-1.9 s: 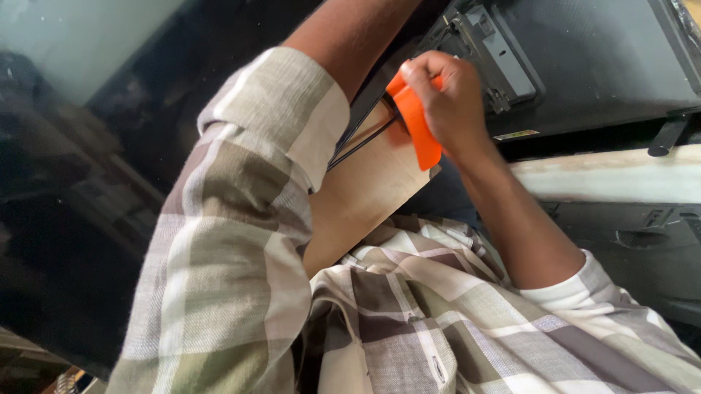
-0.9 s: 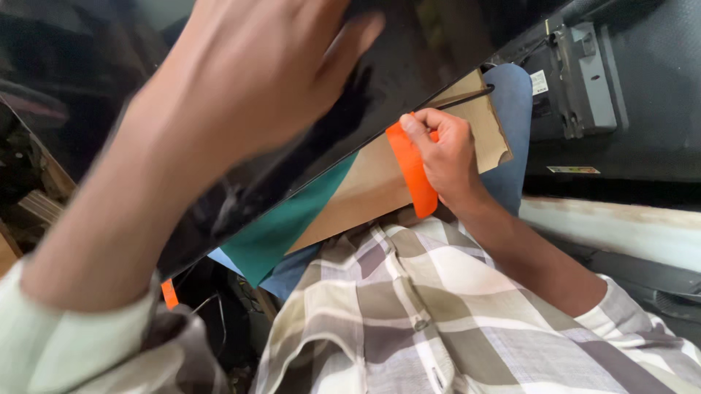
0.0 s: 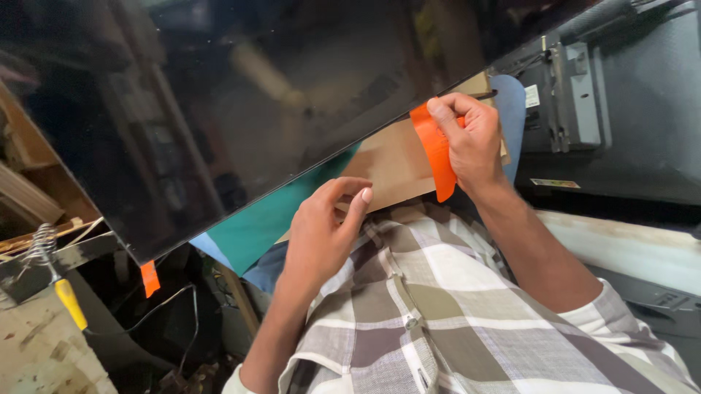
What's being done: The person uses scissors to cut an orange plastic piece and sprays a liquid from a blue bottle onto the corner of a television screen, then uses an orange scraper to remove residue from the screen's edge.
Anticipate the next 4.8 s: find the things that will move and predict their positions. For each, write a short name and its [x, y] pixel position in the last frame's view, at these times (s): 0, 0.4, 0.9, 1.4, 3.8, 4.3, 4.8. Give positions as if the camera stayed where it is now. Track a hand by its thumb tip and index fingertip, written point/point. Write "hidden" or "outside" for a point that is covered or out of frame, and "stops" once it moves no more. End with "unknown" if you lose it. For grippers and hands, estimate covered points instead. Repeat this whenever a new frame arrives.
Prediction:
orange plastic scraper card: [435, 148] [478, 128] [516, 108] [518, 103] [511, 101] [567, 77] [595, 85]
left hand: [366, 195]/[364, 186] [411, 152]/[414, 137] [459, 168]/[453, 156] [485, 117]/[476, 96] outside unknown
right hand: [433, 101]/[425, 115] [481, 79]/[474, 94] [520, 61]/[511, 76] [525, 61]/[514, 72] [540, 42]/[527, 61] [588, 23]/[579, 33] [576, 24]/[567, 34]

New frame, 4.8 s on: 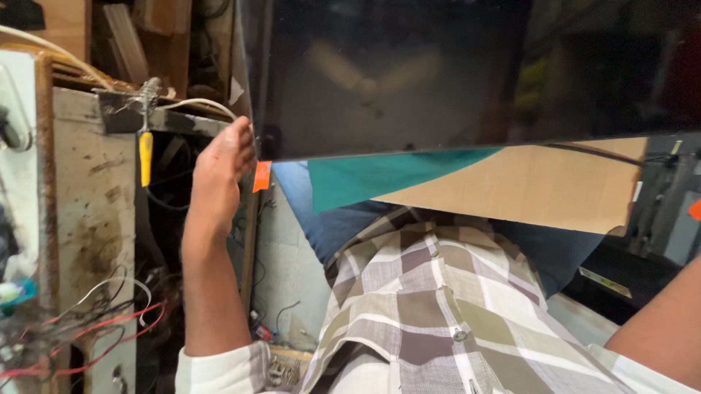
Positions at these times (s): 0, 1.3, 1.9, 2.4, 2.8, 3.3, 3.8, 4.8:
orange plastic scraper card: [696, 209] [393, 242] [381, 308] [379, 260] [376, 255] [311, 261] [222, 218] [164, 185]
left hand: [228, 132]/[246, 120] [255, 151]/[250, 127] [376, 339]/[394, 273] [367, 239]/[401, 241] [347, 227]/[390, 238] [285, 274]/[294, 272] [207, 224]/[217, 219] [168, 198]/[167, 189]
right hand: outside/[695, 152] [395, 210]/[401, 230] [375, 208]/[370, 185] [469, 219]/[455, 210] [421, 278]/[419, 250] [357, 266]/[352, 252] [302, 193]/[299, 180] unknown

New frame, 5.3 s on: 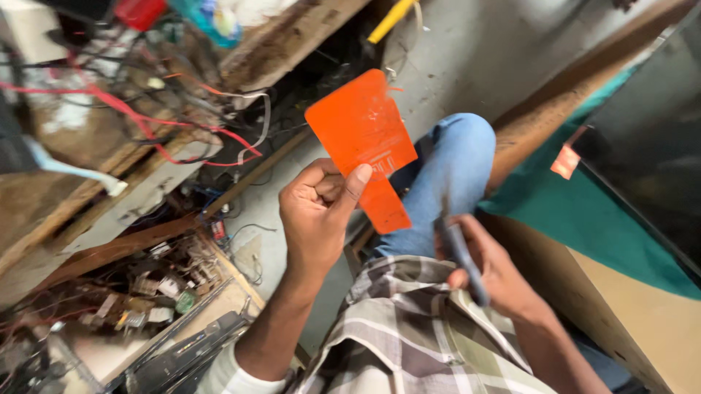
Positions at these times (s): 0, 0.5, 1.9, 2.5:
orange plastic scraper card: [365, 148] [428, 179] [442, 178] [444, 180]
grey-handled scissors: [456, 241] [447, 254] [451, 230] [457, 222]
left hand: [364, 172]/[360, 166] [422, 208]/[415, 217] [440, 219]/[436, 224] [444, 226]/[435, 231]
right hand: [453, 283]/[439, 231] [447, 313]/[429, 251] [428, 279]/[441, 253] [433, 268]/[444, 240]

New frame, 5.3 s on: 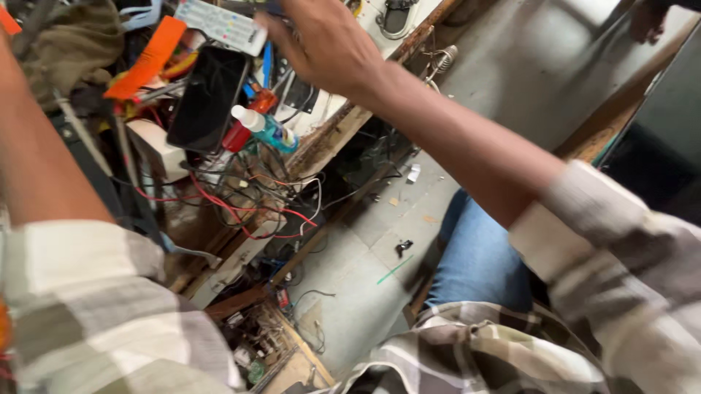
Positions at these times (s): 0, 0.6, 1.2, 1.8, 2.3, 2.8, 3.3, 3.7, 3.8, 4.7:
small orange plastic piece: [8, 20] [436, 310] outside hidden hidden hidden hidden hidden hidden hidden
blue spray bottle with white nozzle: [268, 130] [452, 228] outside outside outside outside outside outside outside outside
left hand: outside [390, 300]/[387, 298] outside unknown
right hand: [285, 42]/[279, 3] [505, 284]/[602, 278] outside outside outside outside outside outside outside outside

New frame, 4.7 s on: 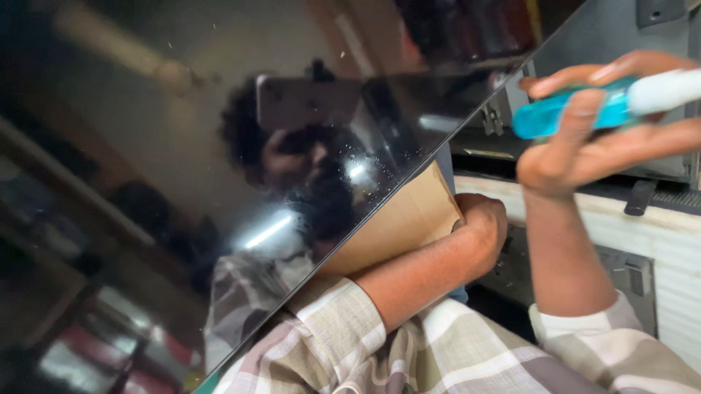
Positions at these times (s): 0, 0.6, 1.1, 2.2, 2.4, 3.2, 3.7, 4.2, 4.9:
blue spray bottle with white nozzle: [597, 107] [555, 92] [545, 112] [565, 97] [575, 91] [603, 70] [626, 42] [639, 27] [649, 20]
right hand: [593, 90]/outside [528, 71]/[587, 39] [523, 85]/[562, 64] [546, 92]/[577, 55] [541, 89]/[588, 41] [571, 76]/[618, 30] [599, 47]/[638, 23] [615, 28]/[654, 1] [629, 20]/[656, 3]

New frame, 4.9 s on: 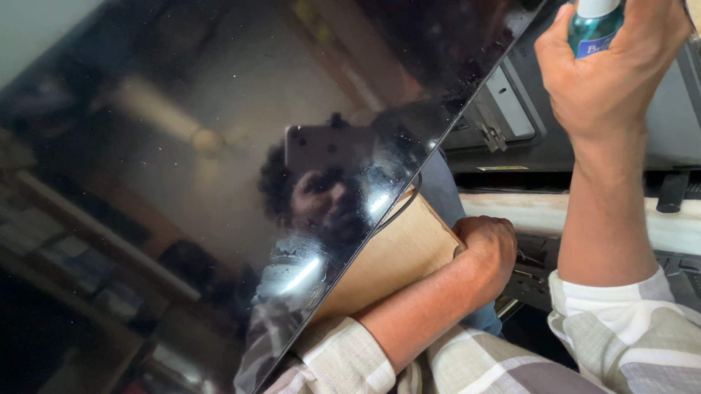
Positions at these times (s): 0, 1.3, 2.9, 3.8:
blue spray bottle with white nozzle: [595, 26] outside hidden outside
left hand: [486, 271]/[493, 258] [479, 291]/[492, 270] [492, 273]/[496, 253] outside/[68, 388]
right hand: [580, 29]/[595, 13] outside unknown

